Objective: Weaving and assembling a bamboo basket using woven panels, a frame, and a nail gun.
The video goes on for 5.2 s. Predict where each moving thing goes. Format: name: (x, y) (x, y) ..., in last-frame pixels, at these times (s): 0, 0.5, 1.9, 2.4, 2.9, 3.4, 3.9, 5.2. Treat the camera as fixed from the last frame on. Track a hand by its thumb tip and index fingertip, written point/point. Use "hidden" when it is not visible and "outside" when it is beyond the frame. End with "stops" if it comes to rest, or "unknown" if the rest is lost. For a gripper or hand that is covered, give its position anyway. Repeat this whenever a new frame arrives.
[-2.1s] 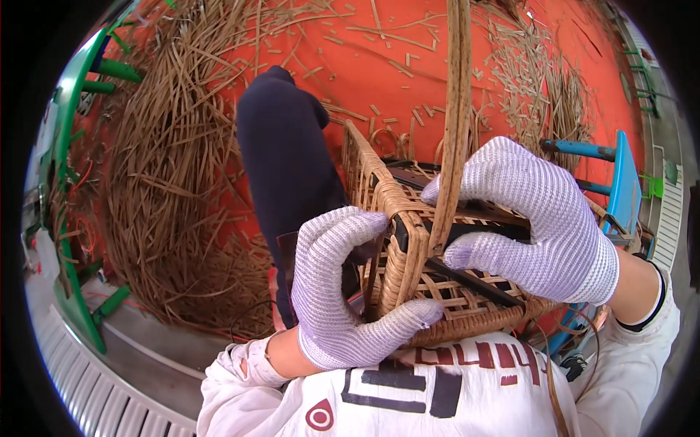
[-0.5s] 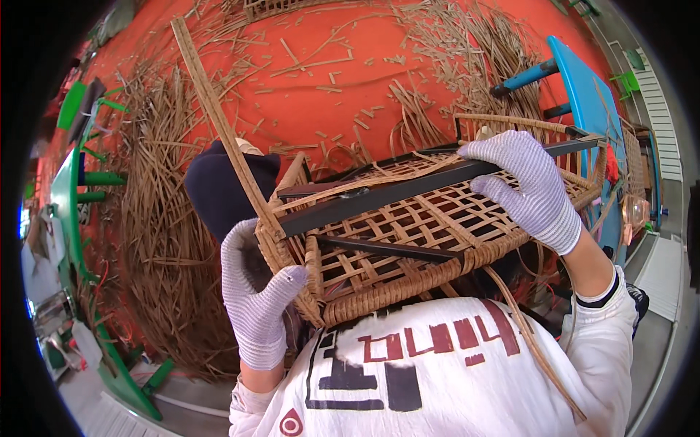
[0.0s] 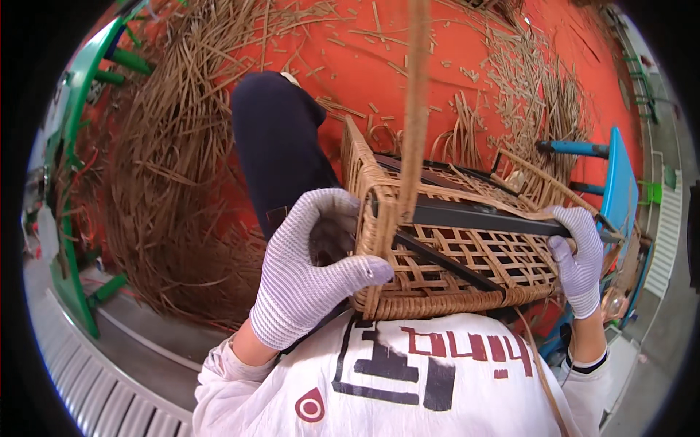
woven basket with black frame: (459, 235) (402, 208) (408, 225) (461, 241) (469, 242) (492, 247) (489, 245) (504, 249)
flat bamboo binding strip: (417, 104) (460, 75) (448, 91) (477, 111) (493, 352) (476, 348) (491, 344) (459, 363)
left hand: (390, 267)/(356, 211) (386, 284)/(359, 220) (368, 243)/(361, 202) (391, 237)/(376, 167) (396, 236)/(394, 179) (388, 225)/(397, 190) (381, 205)/(396, 185) (418, 203)/(427, 181)
right hand: (549, 239)/(555, 214) (480, 211)/(479, 158) (413, 242)/(417, 167) (440, 177)/(432, 156) (452, 326)/(453, 301) (460, 325)/(445, 315) (465, 329)/(457, 317) (445, 342)/(434, 333)

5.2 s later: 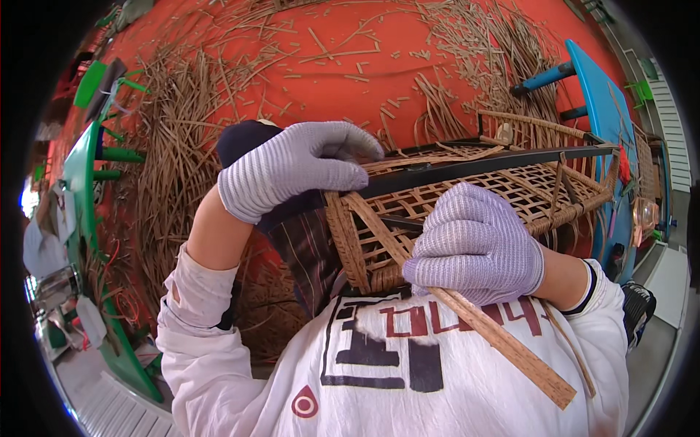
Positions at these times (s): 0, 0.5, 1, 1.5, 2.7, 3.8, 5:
woven basket with black frame: (465, 184) (469, 182) (436, 226) (450, 205) (453, 212) (447, 215) (496, 197)
flat bamboo binding strip: (454, 300) (453, 300) (496, 220) (464, 107) (320, 102) (229, 240) (335, 88)
left hand: (364, 174)/(373, 156) (360, 173)/(368, 149) (354, 171)/(364, 142) (364, 167)/(361, 146) (340, 171)/(349, 153) (337, 162)/(338, 154) (333, 156)/(328, 142)
right hand: (439, 286)/(409, 273) (436, 289)/(408, 275) (421, 219)/(424, 196) (423, 130)/(414, 121) (383, 161)/(380, 154) (339, 161)/(276, 162) (363, 196)/(349, 173)

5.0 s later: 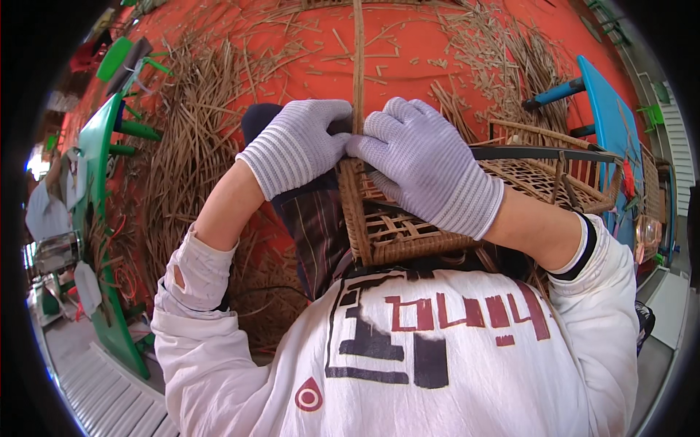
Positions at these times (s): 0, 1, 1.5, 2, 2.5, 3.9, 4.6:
woven basket with black frame: (498, 180) (487, 181) (482, 183) (479, 186) (483, 189) (488, 187) (472, 174)
flat bamboo binding strip: (358, 71) (316, 96) (299, 130) (309, 101) (340, 122) (382, 299) (415, 171)
left hand: (349, 134)/(345, 122) (332, 139)/(332, 126) (355, 180)/(345, 154) (356, 172)/(360, 148) (363, 185)/(366, 162) (369, 279)/(385, 262) (361, 204)/(363, 157)
right hand: (374, 169)/(363, 146) (380, 170)/(375, 145) (382, 170)/(362, 135) (411, 212)/(406, 175) (380, 208)/(382, 195) (386, 240)/(368, 222) (405, 229)/(392, 230)

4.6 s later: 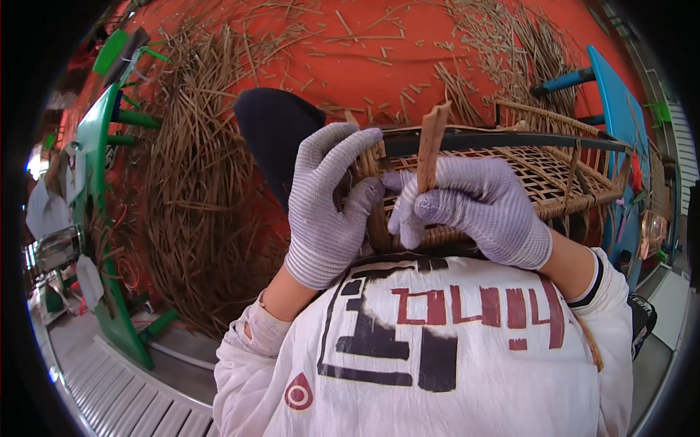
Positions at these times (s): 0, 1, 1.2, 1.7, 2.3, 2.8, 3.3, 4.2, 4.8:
woven basket with black frame: (487, 155) (473, 178) (474, 179) (479, 177) (507, 168) (503, 170) (504, 170) (499, 166) (495, 168)
flat bamboo binding strip: (430, 147) (368, 74) (371, 74) (381, 106) (365, 89) (350, 82) (363, 79) (361, 87) (386, 92)
left hand: (369, 185)/(372, 134) (380, 151)/(365, 124) (373, 153)/(374, 126) (372, 153)/(379, 128) (376, 161)/(390, 138) (367, 164)/(392, 130) (370, 161)/(390, 134) (374, 159)/(393, 133) (373, 157)/(386, 131)
right hand: (419, 210)/(404, 212) (358, 52)/(358, 61) (361, 57)/(370, 66) (454, 43)/(451, 32) (422, 174)/(420, 175) (405, 163)/(393, 162) (389, 183)/(389, 179) (380, 167)/(381, 168) (379, 177)/(375, 157)

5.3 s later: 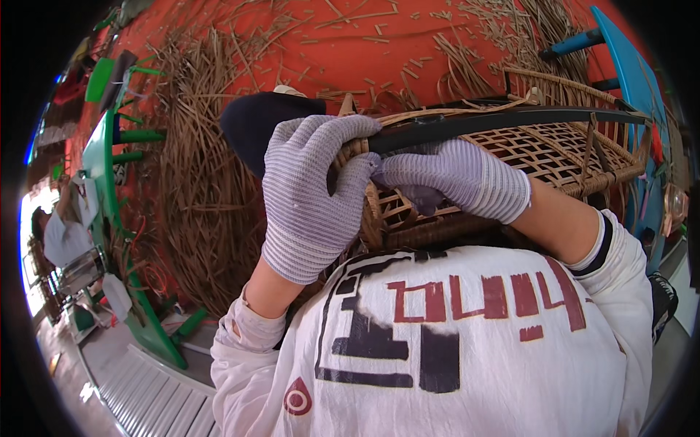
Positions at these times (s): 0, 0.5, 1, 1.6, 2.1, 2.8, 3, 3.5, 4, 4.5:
woven basket with black frame: (498, 151) (494, 153) (494, 155) (486, 158) (487, 162) (491, 151) (489, 151) (433, 193) (450, 186) (461, 182)
flat bamboo binding strip: (359, 147) (357, 144) (356, 142) (372, 182) (372, 176) (386, 163) (386, 162) (438, 185) (375, 82) (364, 70)
left hand: (359, 158)/(368, 128) (357, 154)/(364, 123) (364, 152)/(364, 120) (361, 157)/(366, 125) (329, 148)/(352, 127) (346, 146)/(360, 124) (368, 163)/(372, 124) (368, 150)/(363, 124) (376, 145)/(341, 121) (369, 147)/(365, 118)
right hand: (380, 174)/(374, 168) (382, 172)/(375, 166) (380, 163)/(375, 178) (384, 207)/(375, 191) (386, 213)/(384, 200) (400, 175)/(405, 210) (402, 172)/(407, 207) (420, 142)/(399, 118) (368, 96)/(365, 85) (354, 88)/(373, 84)

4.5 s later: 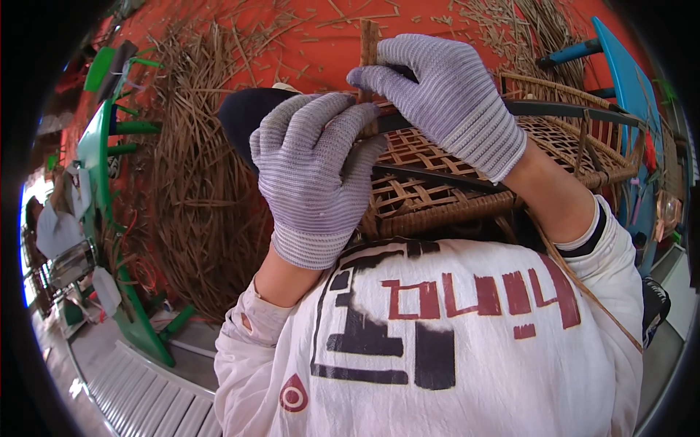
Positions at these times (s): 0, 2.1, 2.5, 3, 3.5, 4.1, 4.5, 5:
woven basket with black frame: (459, 175) (470, 166) (501, 145) (498, 148) (493, 142) (497, 146) (496, 143) (474, 93)
flat bamboo binding strip: (369, 63) (369, 114) (369, 127) (381, 150) (377, 160) (383, 158) (379, 146) hidden
left hand: (370, 139)/(368, 109) (369, 146)/(379, 115) (372, 142)/(384, 111) (373, 143)/(386, 108) (368, 148)/(380, 100) (362, 152)/(361, 118) (366, 155)/(385, 110) (340, 40)/(352, 14)
right hand: (359, 80)/(376, 78) (389, 77)/(385, 70) (408, 160)/(402, 156) (371, 177)/(367, 163) (372, 184)/(376, 172) (375, 187)/(390, 190) (386, 198)/(371, 197) (468, 115)/(487, 106)

